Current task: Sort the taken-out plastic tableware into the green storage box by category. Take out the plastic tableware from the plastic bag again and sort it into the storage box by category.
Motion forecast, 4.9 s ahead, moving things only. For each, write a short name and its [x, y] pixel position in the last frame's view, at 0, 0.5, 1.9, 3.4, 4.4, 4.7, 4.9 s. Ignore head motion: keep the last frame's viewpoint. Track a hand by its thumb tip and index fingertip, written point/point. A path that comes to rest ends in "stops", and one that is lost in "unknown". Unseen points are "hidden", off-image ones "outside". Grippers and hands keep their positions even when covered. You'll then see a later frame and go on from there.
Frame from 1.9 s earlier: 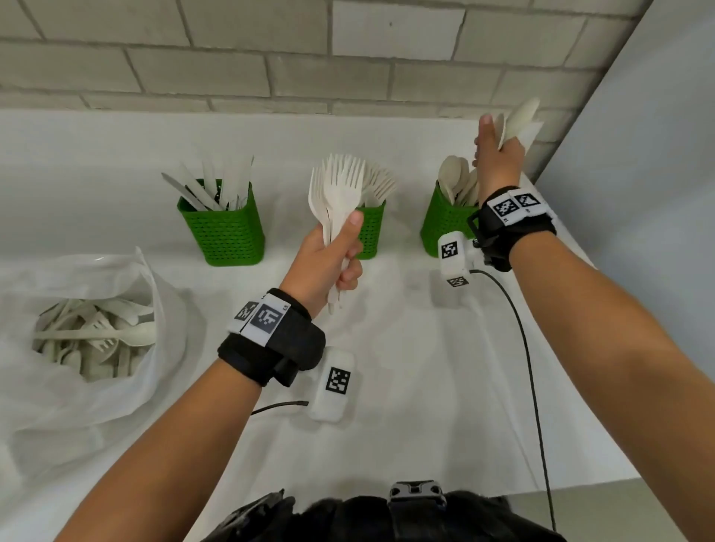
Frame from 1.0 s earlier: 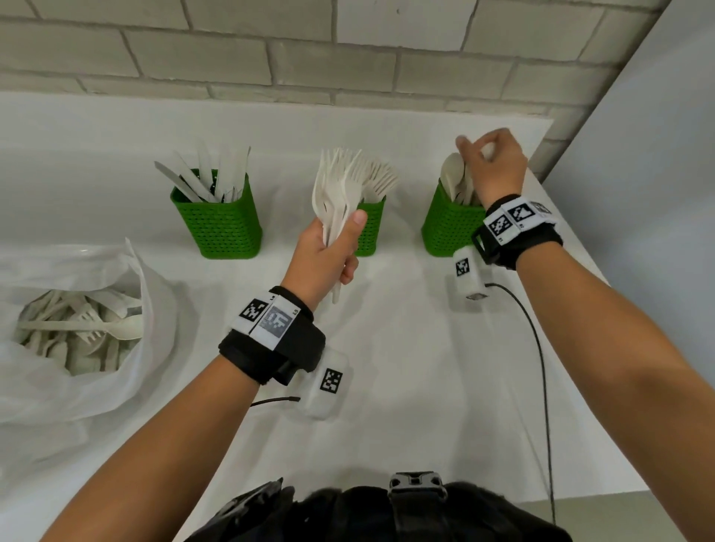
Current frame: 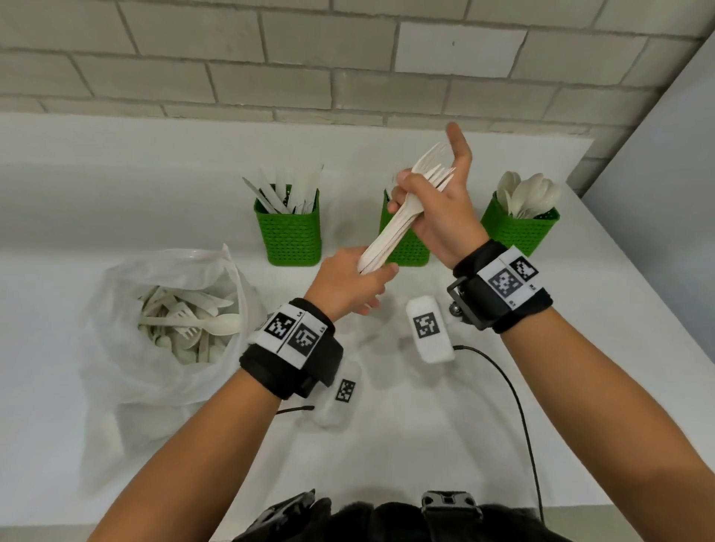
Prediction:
white plastic bag: [170, 335] [170, 335] [170, 335] [165, 336] [168, 322] [164, 321] [161, 326]
bunch of white plastic forks: [402, 218] [377, 209] [401, 187] hidden hidden hidden hidden
left hand: [400, 263]/[391, 268] [372, 264]/[372, 254] [405, 259]/[397, 244] [104, 351]/[109, 291] [154, 363]/[155, 289] stops
right hand: [397, 182]/[440, 128] [354, 189]/[355, 215] [399, 180]/[399, 144] [168, 343]/[184, 327] [155, 333]/[175, 314] [161, 312]/[174, 301] [163, 319]/[157, 313]

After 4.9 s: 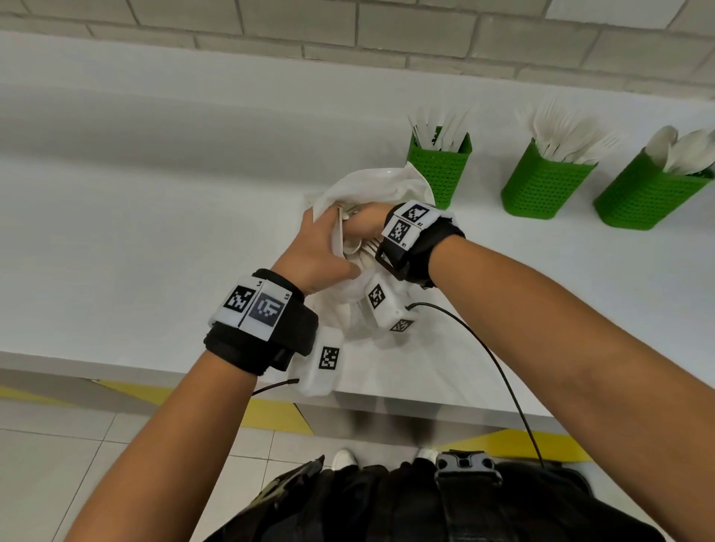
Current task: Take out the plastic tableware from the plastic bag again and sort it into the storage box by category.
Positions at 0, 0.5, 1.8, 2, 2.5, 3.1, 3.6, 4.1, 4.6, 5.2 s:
white plastic bag: [357, 235] [359, 228] [361, 234] [369, 232] [377, 226] [351, 233] stops
bunch of mixed white plastic cutlery: hidden [369, 239] [372, 227] [375, 238] [391, 254] [472, 258] [544, 272] [566, 271] [520, 183] [539, 162]
left hand: [356, 265]/[351, 203] [343, 228]/[347, 190] [356, 275]/[362, 267] [343, 220]/[345, 228] [349, 226]/[354, 182] [422, 224]/[475, 114] [507, 238]/[500, 215] [531, 242]/[535, 207] [501, 187]/[500, 192] [552, 211]/[554, 207]
right hand: [341, 235]/[334, 229] [346, 237]/[338, 239] [358, 207]/[342, 209] [356, 214]/[341, 212] [374, 234]/[364, 237] [430, 219]/[429, 226] [503, 251]/[507, 254] [520, 260]/[528, 263] outside/[613, 87] [617, 32]/[582, 7]

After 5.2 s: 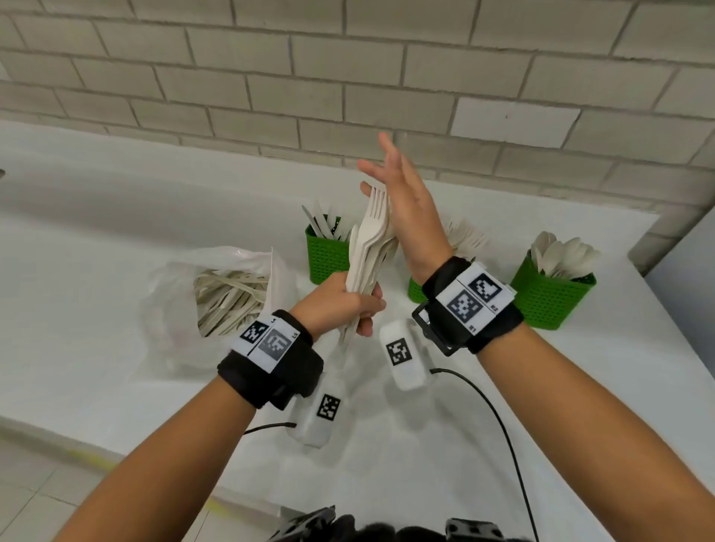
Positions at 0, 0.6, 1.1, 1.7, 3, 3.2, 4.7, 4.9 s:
bunch of mixed white plastic cutlery: [366, 257] [349, 268] [341, 259] [336, 252] [357, 253] [358, 257] [317, 260] [329, 261]
few white plastic forks: hidden hidden hidden [361, 236] [433, 239] [433, 239] hidden hidden
small bunch of white plastic spoons: hidden hidden hidden hidden hidden hidden [355, 228] [377, 233]
left hand: [383, 303]/[379, 300] [377, 279]/[381, 267] [357, 245]/[366, 249] [349, 248]/[358, 258] [371, 251]/[379, 249] [371, 255]/[383, 253] [336, 249]/[348, 267] [347, 250]/[367, 264]
right hand: [380, 161]/[370, 140] [332, 240]/[362, 222] [345, 231]/[353, 242] [350, 229]/[354, 248] [430, 211]/[450, 165] [426, 206]/[437, 184] [333, 227]/[330, 244] [358, 223]/[350, 239]

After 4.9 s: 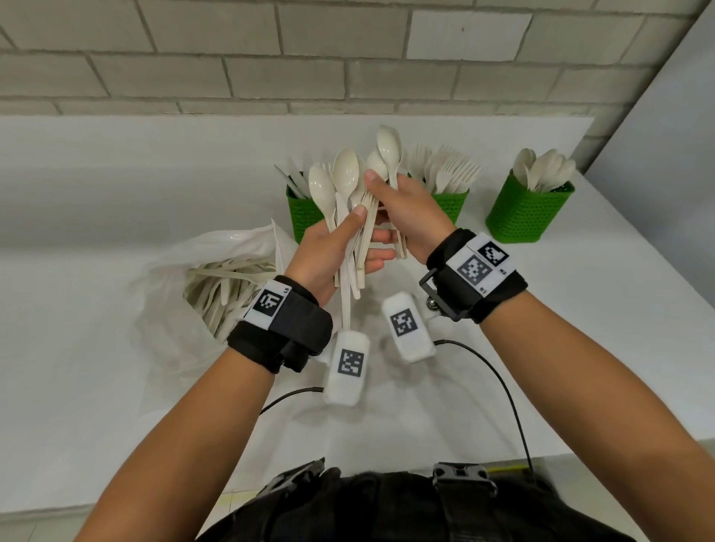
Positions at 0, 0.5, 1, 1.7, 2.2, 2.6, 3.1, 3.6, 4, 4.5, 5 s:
bunch of mixed white plastic cutlery: [344, 221] [369, 214] [383, 215] [407, 211] [426, 208] [408, 209] [346, 229] [328, 233] [342, 207] [368, 199] [375, 190]
small bunch of white plastic spoons: [388, 179] [472, 162] [571, 97] [556, 153] hidden hidden hidden hidden hidden hidden hidden
few white plastic spoons: hidden hidden hidden hidden hidden hidden [403, 144] [414, 128] [384, 160] [439, 160] [411, 171]
left hand: [365, 205]/[385, 215] [385, 199]/[396, 214] [396, 197]/[408, 212] [418, 195]/[431, 207] [436, 194]/[455, 200] [422, 201]/[447, 215] [373, 218]/[387, 226] [351, 225]/[366, 247] [379, 206]/[374, 215] [391, 191]/[394, 198] [401, 203]/[382, 194]
right hand: [366, 172]/[357, 192] [446, 144]/[447, 161] [540, 89]/[538, 123] [541, 138]/[576, 123] [540, 119]/[533, 111] [400, 186]/[393, 208] [398, 125]/[392, 128] [396, 116]/[387, 116] [363, 158]/[345, 171] [422, 148]/[405, 161] [396, 171]/[412, 194]

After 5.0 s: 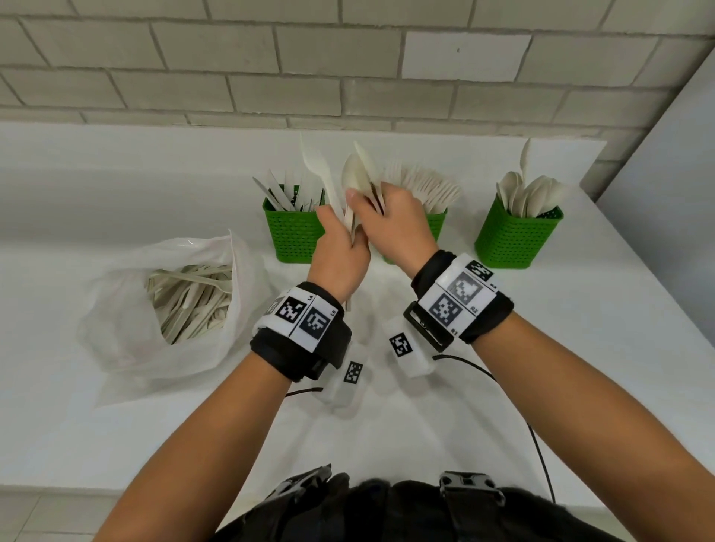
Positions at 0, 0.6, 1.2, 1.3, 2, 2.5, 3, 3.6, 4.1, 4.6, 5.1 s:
bunch of mixed white plastic cutlery: [335, 207] [390, 227] [393, 225] [393, 224] [376, 227] [400, 228] [317, 253] hidden hidden hidden hidden
few white plastic spoons: [363, 190] [602, 126] [536, 198] [536, 198] hidden hidden hidden hidden hidden hidden hidden
white plastic fork: hidden hidden hidden hidden hidden [408, 218] [328, 253] [421, 123] hidden hidden hidden
white plastic knife: hidden hidden hidden hidden hidden [390, 238] [310, 248] [260, 259] [290, 245] [306, 125] [308, 184]
left hand: [361, 221]/[344, 211] [403, 234]/[404, 246] [405, 231]/[406, 240] [406, 231]/[408, 242] [390, 235]/[395, 244] [404, 230]/[420, 247] [322, 231]/[346, 253] [271, 239]/[289, 259] [311, 235]/[313, 253] [220, 217]/[227, 206] [169, 282]/[189, 281]
right hand: [350, 189]/[361, 214] [596, 99]/[577, 128] [541, 149]/[582, 106] [529, 149]/[528, 147] [519, 142]/[515, 151] [477, 174]/[473, 153] [321, 210]/[306, 212] [452, 61]/[441, 72] [385, 165]/[413, 117] [311, 105]/[318, 90] [291, 186]/[311, 148]

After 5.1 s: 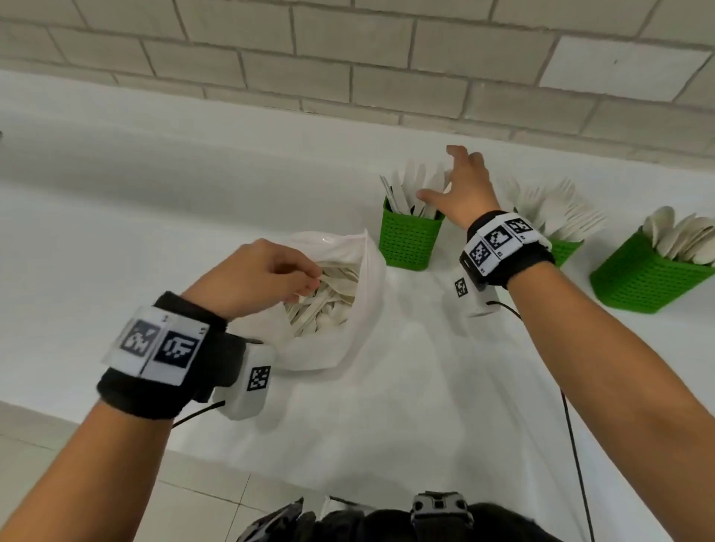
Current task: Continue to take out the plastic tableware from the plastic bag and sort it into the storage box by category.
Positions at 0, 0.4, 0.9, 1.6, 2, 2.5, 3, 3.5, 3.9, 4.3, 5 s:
handful of white plastic spoons and cutlery: hidden hidden hidden hidden hidden hidden hidden [301, 318] [303, 306] [297, 302] [301, 235]
left hand: [308, 275]/[327, 278] [303, 285]/[299, 254] [270, 309]/[283, 251] [259, 304]/[272, 241] [268, 303]/[282, 247] [281, 325]/[283, 258] [276, 328]/[282, 265] [256, 328]/[277, 276] [247, 326]/[269, 273] [248, 328]/[269, 278] [272, 298]/[268, 264]
right hand: [418, 190]/[442, 152] [306, 268]/[296, 279] [359, 303]/[321, 242] [318, 296]/[283, 274] [301, 309]/[288, 276] [319, 318]/[273, 300] [316, 336]/[296, 308] [302, 328]/[294, 308] [319, 315]/[299, 302] [311, 310]/[300, 308] [269, 239]/[276, 255]

